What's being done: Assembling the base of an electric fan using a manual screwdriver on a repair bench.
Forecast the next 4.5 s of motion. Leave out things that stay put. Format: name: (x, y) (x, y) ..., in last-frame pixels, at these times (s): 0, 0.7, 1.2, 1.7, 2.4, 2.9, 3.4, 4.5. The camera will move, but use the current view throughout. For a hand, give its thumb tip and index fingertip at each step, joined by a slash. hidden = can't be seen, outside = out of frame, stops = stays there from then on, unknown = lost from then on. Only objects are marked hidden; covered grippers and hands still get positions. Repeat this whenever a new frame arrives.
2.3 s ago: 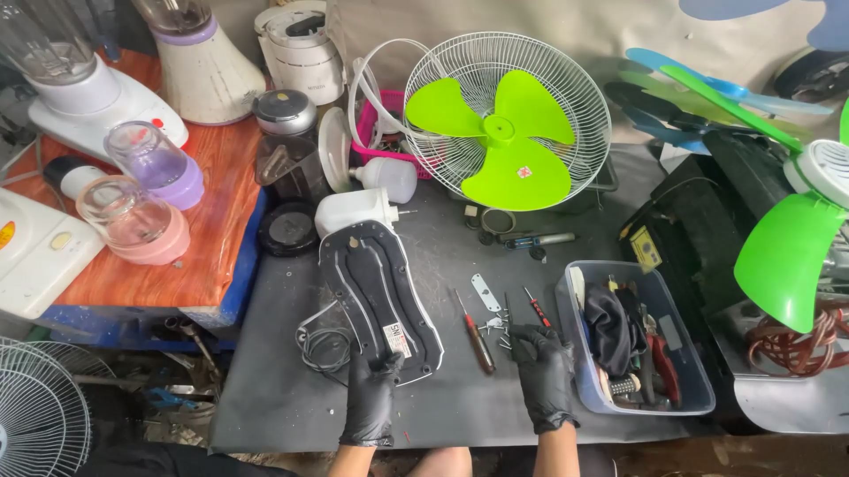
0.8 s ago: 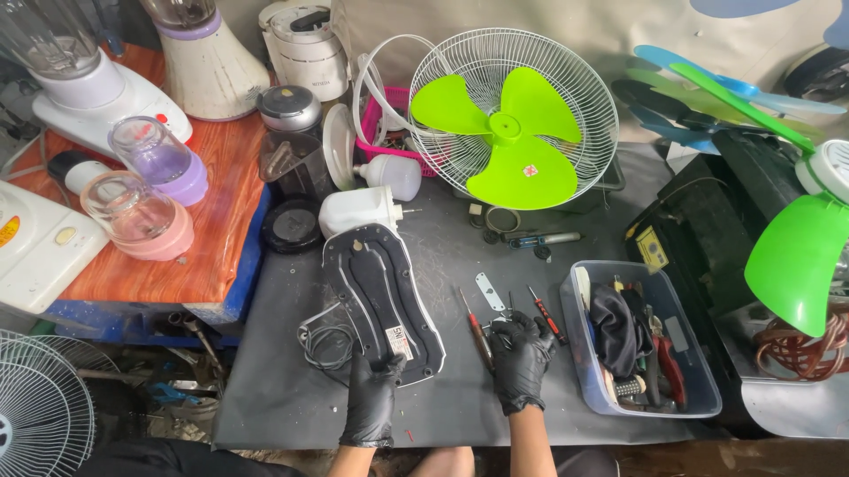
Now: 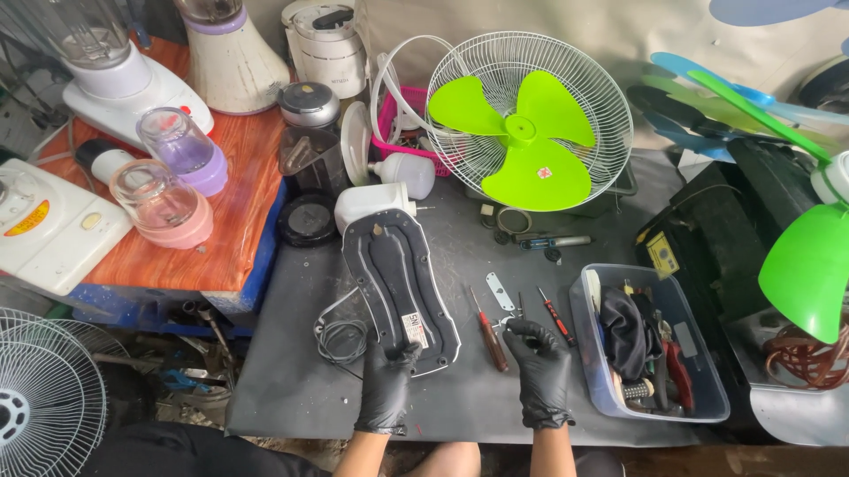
small silver screw: (505, 330) (467, 330) (459, 329) (447, 319) (442, 314) hidden hidden hidden
left hand: (417, 345)/(382, 321) (421, 345)/(384, 317) (425, 344)/(399, 321) (425, 343)/(399, 314) (430, 345)/(405, 317) (426, 346)/(404, 322) stops
right hand: (506, 334)/(511, 325) (467, 336)/(474, 338) (459, 333)/(470, 327) (445, 326)/(456, 319) (445, 323)/(441, 309) (449, 320)/(449, 314) stops

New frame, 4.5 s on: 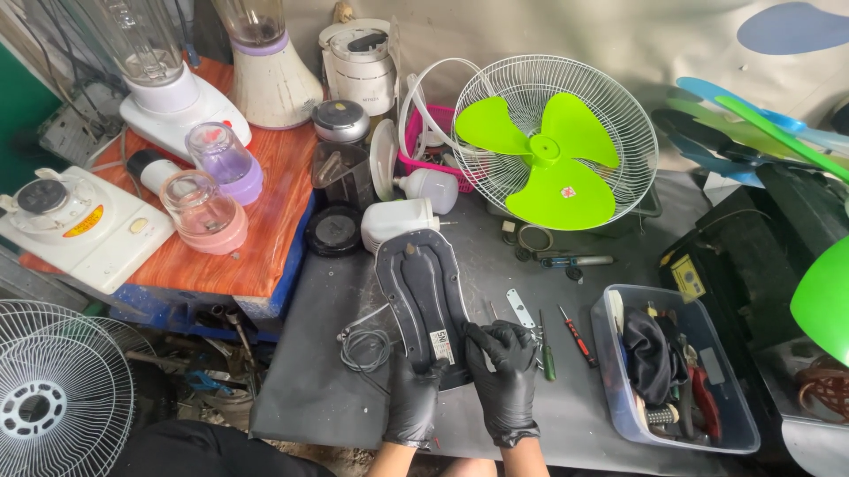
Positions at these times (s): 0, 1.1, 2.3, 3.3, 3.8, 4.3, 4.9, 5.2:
red and brown handled screwdriver: (494, 313) (494, 313) (494, 313) (507, 340) (534, 336) (525, 381) (503, 387) (502, 387)
right hand: (475, 334)/(465, 327) (472, 332)/(464, 327) (471, 331)/(467, 329) (505, 358)/(504, 346) (535, 352)/(539, 339) (585, 410)/(537, 379) (536, 407)/(531, 389) (537, 409)/(529, 387)

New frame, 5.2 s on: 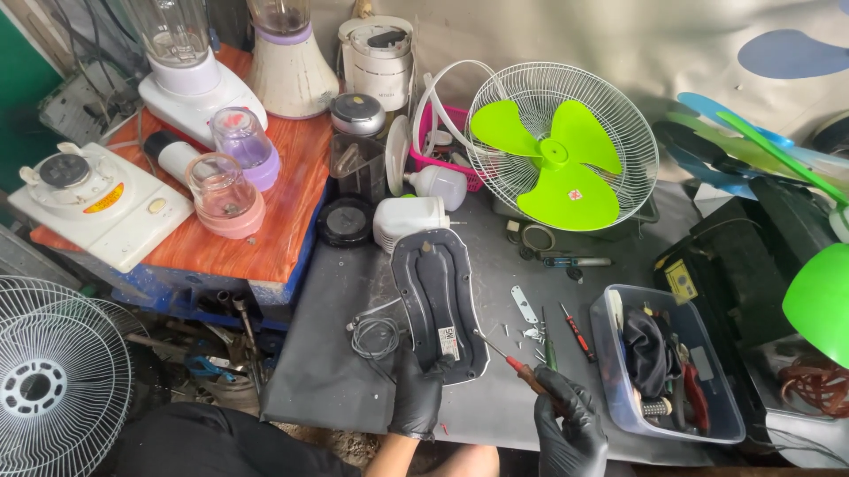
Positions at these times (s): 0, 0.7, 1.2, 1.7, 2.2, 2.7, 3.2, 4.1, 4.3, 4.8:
red and brown handled screwdriver: (521, 371) (493, 357) stops
left hand: (450, 356)/(420, 320) (449, 358)/(427, 331) stops
right hand: (544, 397)/(539, 375) (496, 376)/(499, 376) (504, 380)/(504, 353) (499, 372)/(501, 367) (495, 369)/(509, 380) (499, 382)/(498, 373) (504, 377)/(499, 371) (499, 379)/(497, 369) (502, 375)/(507, 375) (510, 387)/(498, 370)

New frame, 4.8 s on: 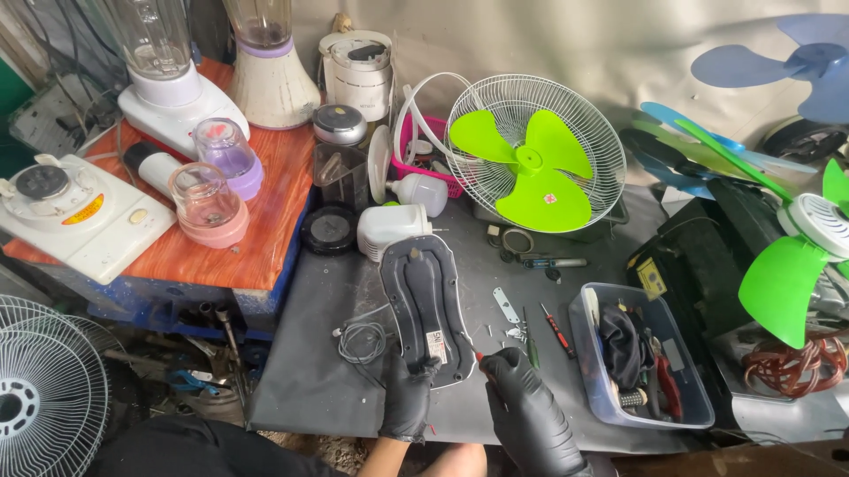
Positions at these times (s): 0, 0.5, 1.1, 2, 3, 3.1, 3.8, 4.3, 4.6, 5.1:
right hand: (495, 382)/(484, 366) (488, 375)/(483, 358) (497, 372)/(490, 380) (486, 376)/(494, 373) (486, 367)/(490, 373) (486, 369)/(490, 376) (486, 364)/(489, 381) (489, 376)/(481, 374) (508, 383)/(489, 377) (497, 367)/(492, 366)

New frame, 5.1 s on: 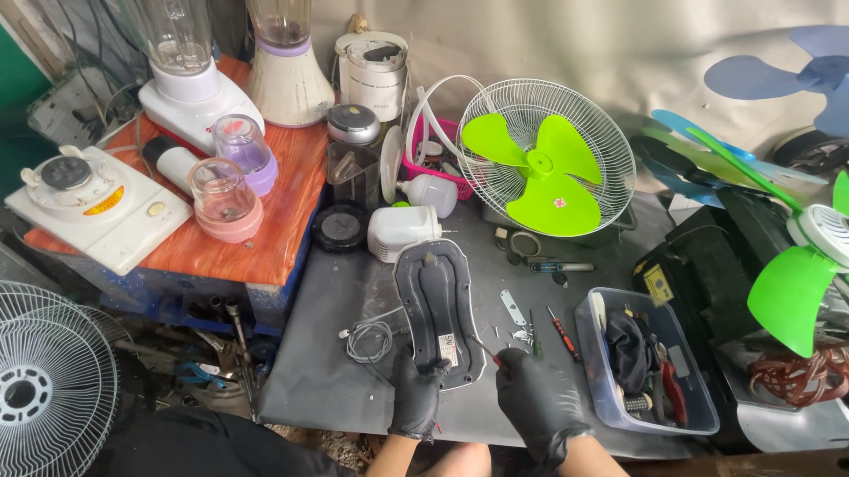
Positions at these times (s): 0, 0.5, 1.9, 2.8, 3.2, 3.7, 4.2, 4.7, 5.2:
right hand: (506, 367)/(500, 367) (509, 388)/(494, 377) (506, 375)/(500, 376) (499, 386)/(489, 375) (518, 361)/(513, 363) (514, 375)/(493, 358) (505, 372)/(501, 367) (508, 395)/(495, 363) (509, 383)/(497, 374)

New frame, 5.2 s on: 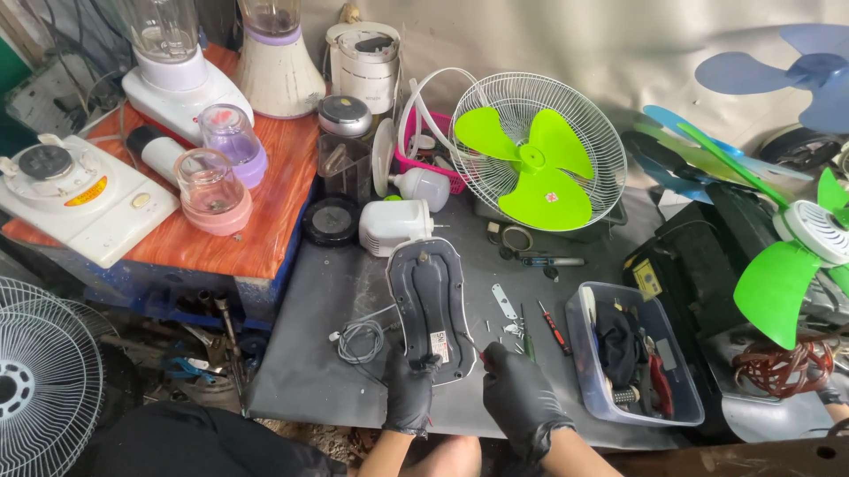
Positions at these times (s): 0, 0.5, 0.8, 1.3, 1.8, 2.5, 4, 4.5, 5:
red and brown handled screwdriver: (480, 355) (477, 354) (471, 352) (477, 360) (536, 357) (475, 339) (482, 349) stops
left hand: (433, 358)/(421, 341) (433, 358)/(419, 338) (433, 356)/(414, 336) (432, 356)/(409, 327) (432, 357)/(407, 330) (426, 361)/(404, 338) (416, 358)/(414, 346) (414, 355)/(407, 323) (407, 354)/(400, 324)
right hand: (500, 377)/(488, 369) (491, 366)/(486, 371) (494, 382)/(484, 375) (489, 382)/(483, 373) (533, 362)/(528, 354) (475, 351)/(478, 332) (512, 357)/(511, 348) stops

